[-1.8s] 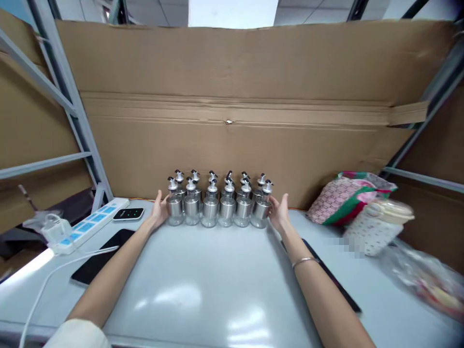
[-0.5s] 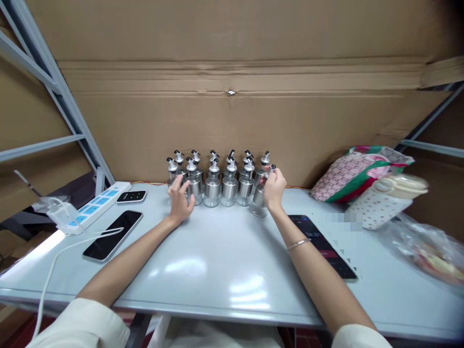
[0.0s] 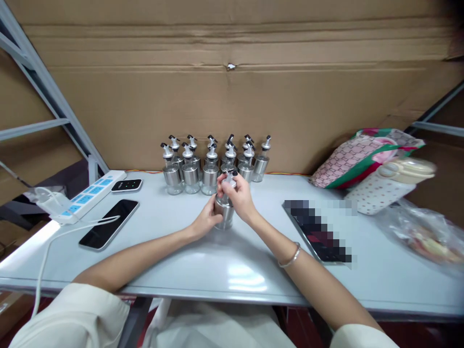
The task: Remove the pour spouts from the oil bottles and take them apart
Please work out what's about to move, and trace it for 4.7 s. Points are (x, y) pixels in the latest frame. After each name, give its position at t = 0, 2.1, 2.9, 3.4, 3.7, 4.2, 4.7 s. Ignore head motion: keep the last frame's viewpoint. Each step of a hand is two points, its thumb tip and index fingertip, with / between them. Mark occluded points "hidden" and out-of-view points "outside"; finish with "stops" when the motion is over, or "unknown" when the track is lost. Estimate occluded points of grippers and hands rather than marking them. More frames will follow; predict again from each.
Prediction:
glass oil bottle with steel sleeve: (224, 212) (233, 247) (227, 242) (226, 233) (229, 235) (235, 242) (231, 244)
silver pour spout: (229, 181) (236, 213) (235, 202) (234, 196) (233, 196) hidden hidden
left hand: (223, 217)/(226, 193) (237, 271)/(245, 249) (228, 258)/(237, 239) (229, 255)/(238, 236) (234, 257)/(241, 238) (238, 264)/(247, 245) unknown
right hand: (220, 185)/(220, 183) (204, 192)/(209, 225) (204, 192)/(223, 208) (239, 161)/(239, 192) (226, 152)/(234, 184) (195, 192)/(225, 206) (193, 209)/(217, 218)

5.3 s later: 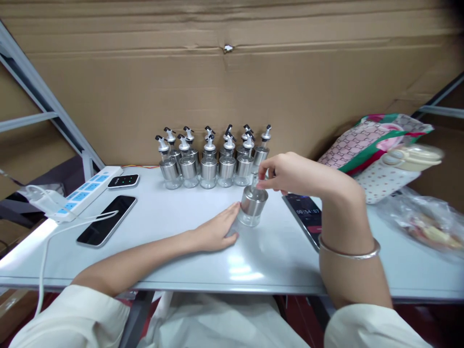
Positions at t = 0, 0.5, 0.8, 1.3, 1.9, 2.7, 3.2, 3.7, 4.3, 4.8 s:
glass oil bottle with steel sleeve: (252, 205) (263, 172) stops
silver pour spout: hidden hidden hidden (227, 204) (225, 217) (228, 226) (227, 226) (224, 223) (231, 242) (232, 239)
black spout lever: hidden hidden hidden hidden (226, 207) (228, 211) (230, 213) (228, 211) (231, 199) (233, 202)
left hand: (238, 236)/(244, 207) (237, 237)/(247, 224) (237, 236)/(246, 224) (234, 220)/(236, 204) (237, 227)/(228, 226) (240, 235)/(235, 237) (239, 235)/(229, 237) (233, 237)/(225, 234) (242, 266)/(218, 247) (241, 262)/(219, 246)
right hand: (259, 185)/(263, 187) (274, 164)/(270, 164) (272, 163)/(268, 156) (220, 203)/(213, 186) (215, 213)/(230, 211) (221, 214)/(232, 213) (218, 219)/(231, 214) (222, 214)/(228, 214) (234, 192)/(236, 200) (239, 195)/(237, 195)

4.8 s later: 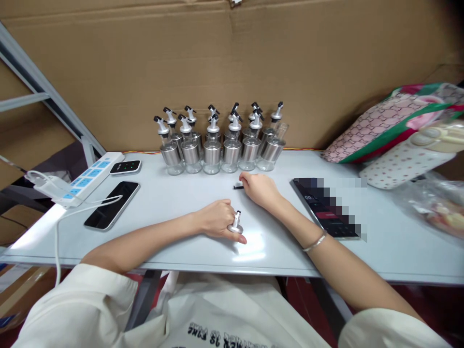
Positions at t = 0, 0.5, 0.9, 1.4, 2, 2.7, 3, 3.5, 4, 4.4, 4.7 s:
silver pour spout: (236, 224) (235, 219) (225, 197) (225, 199) (229, 212) (231, 220) (231, 219) (231, 217) (230, 214) (219, 188) (220, 187)
small black spout cap: (239, 212) (237, 207) (232, 201) (224, 191) (227, 187) (230, 184) (234, 196) (236, 199) stops
round black stopper: hidden hidden (229, 203) (229, 208) (233, 223) (235, 227) (236, 227) (235, 226) (234, 224) (226, 192) (227, 192)
left hand: (245, 245)/(223, 230) (244, 237)/(224, 229) (227, 194)/(221, 214) (223, 200)/(225, 217) (229, 226)/(229, 224) (238, 240)/(226, 225) (240, 240)/(226, 225) (236, 237)/(226, 225) (235, 231)/(227, 222) (226, 186)/(218, 206) (225, 185)/(219, 205)
right hand: (244, 180)/(241, 181) (243, 185)/(236, 185) (232, 188)/(228, 193) (226, 193)/(232, 200) (224, 198)/(236, 206) (233, 185)/(235, 190) (235, 191)/(234, 197) (236, 194)/(236, 199) (235, 192)/(238, 198) (228, 192)/(234, 197) (227, 194)/(234, 198)

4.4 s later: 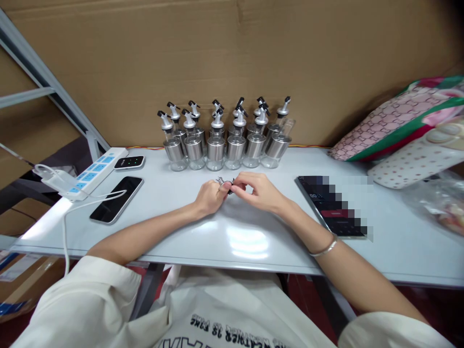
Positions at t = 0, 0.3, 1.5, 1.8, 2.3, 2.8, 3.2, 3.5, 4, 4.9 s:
silver pour spout: (223, 184) (223, 184) (234, 186) (234, 190) (234, 189) (221, 198) (210, 168) (208, 175) stops
round black stopper: (230, 189) (230, 188) (243, 183) (240, 186) (239, 185) (229, 197) (274, 160) (250, 161) (216, 198) (215, 197)
left hand: (229, 182)/(221, 202) (229, 181)/(222, 201) (236, 193)/(230, 194) (234, 193)/(227, 200) (232, 189)/(217, 208) (222, 195)/(201, 206) (207, 171)/(201, 181) (209, 178)/(207, 179) (206, 180)/(206, 171) (168, 129)/(161, 126)
right hand: (231, 188)/(237, 194) (231, 190)/(237, 195) (241, 171)/(256, 190) (234, 176)/(249, 190) (238, 172)/(249, 193) (228, 198)/(235, 204) (284, 158)/(274, 159) (252, 165)/(251, 158) (227, 200)/(211, 193) (230, 191)/(217, 182)

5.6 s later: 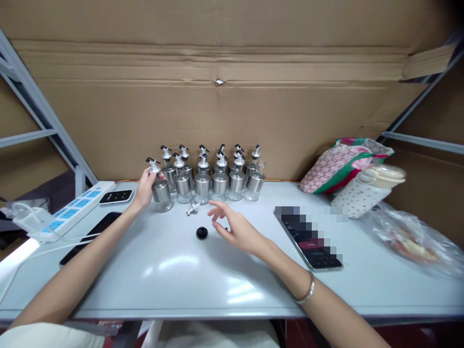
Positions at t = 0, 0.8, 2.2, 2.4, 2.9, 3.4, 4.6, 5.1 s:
glass oil bottle with steel sleeve: (162, 193) (193, 255) (166, 186) (161, 190) (166, 188) stops
silver pour spout: (154, 167) (190, 221) (260, 191) (250, 199) (250, 201) (237, 200) (215, 236) (211, 247)
black spout lever: (149, 159) (193, 208) (264, 178) (254, 183) (252, 187) (239, 188) (220, 221) (216, 237)
left hand: (155, 170)/(157, 172) (185, 229)/(198, 223) (141, 145)/(162, 152) (148, 153)/(156, 159) (173, 174)/(159, 162) (192, 188)/(179, 172) (228, 248)/(219, 249) (218, 266)/(210, 262)
right hand: (216, 224)/(207, 204) (224, 218)/(214, 204) (267, 182)/(254, 190) (257, 188)/(247, 197) (256, 190)/(247, 201) (242, 193)/(233, 198) (212, 236)/(221, 228) (208, 245)/(216, 241)

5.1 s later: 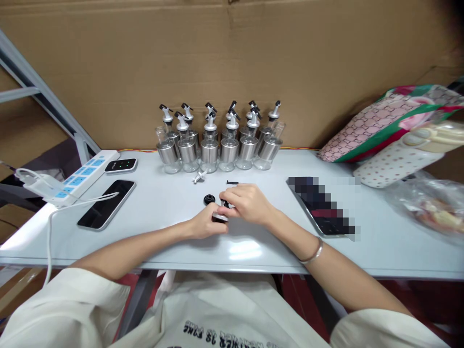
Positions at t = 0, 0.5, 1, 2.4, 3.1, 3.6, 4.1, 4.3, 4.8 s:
silver pour spout: (221, 213) (224, 224) (228, 234) stops
black spout lever: (225, 203) (259, 168) (236, 184) (235, 184) (237, 186) (234, 186) (232, 187) (235, 184) (238, 182)
left hand: (227, 230)/(219, 226) (233, 235)/(217, 228) (237, 246)/(221, 235) (238, 245)/(222, 235) (238, 245)/(222, 234) (238, 245)/(222, 234) (238, 244)/(221, 235) (238, 245)/(222, 235) (239, 251)/(217, 235)
right hand: (216, 210)/(224, 207) (261, 154)/(252, 172) (242, 181)/(235, 184) (241, 181)/(234, 182) (244, 183)/(237, 181) (241, 186)/(235, 186) (239, 188)/(232, 191) (240, 186)/(235, 190) (247, 181)/(239, 181)

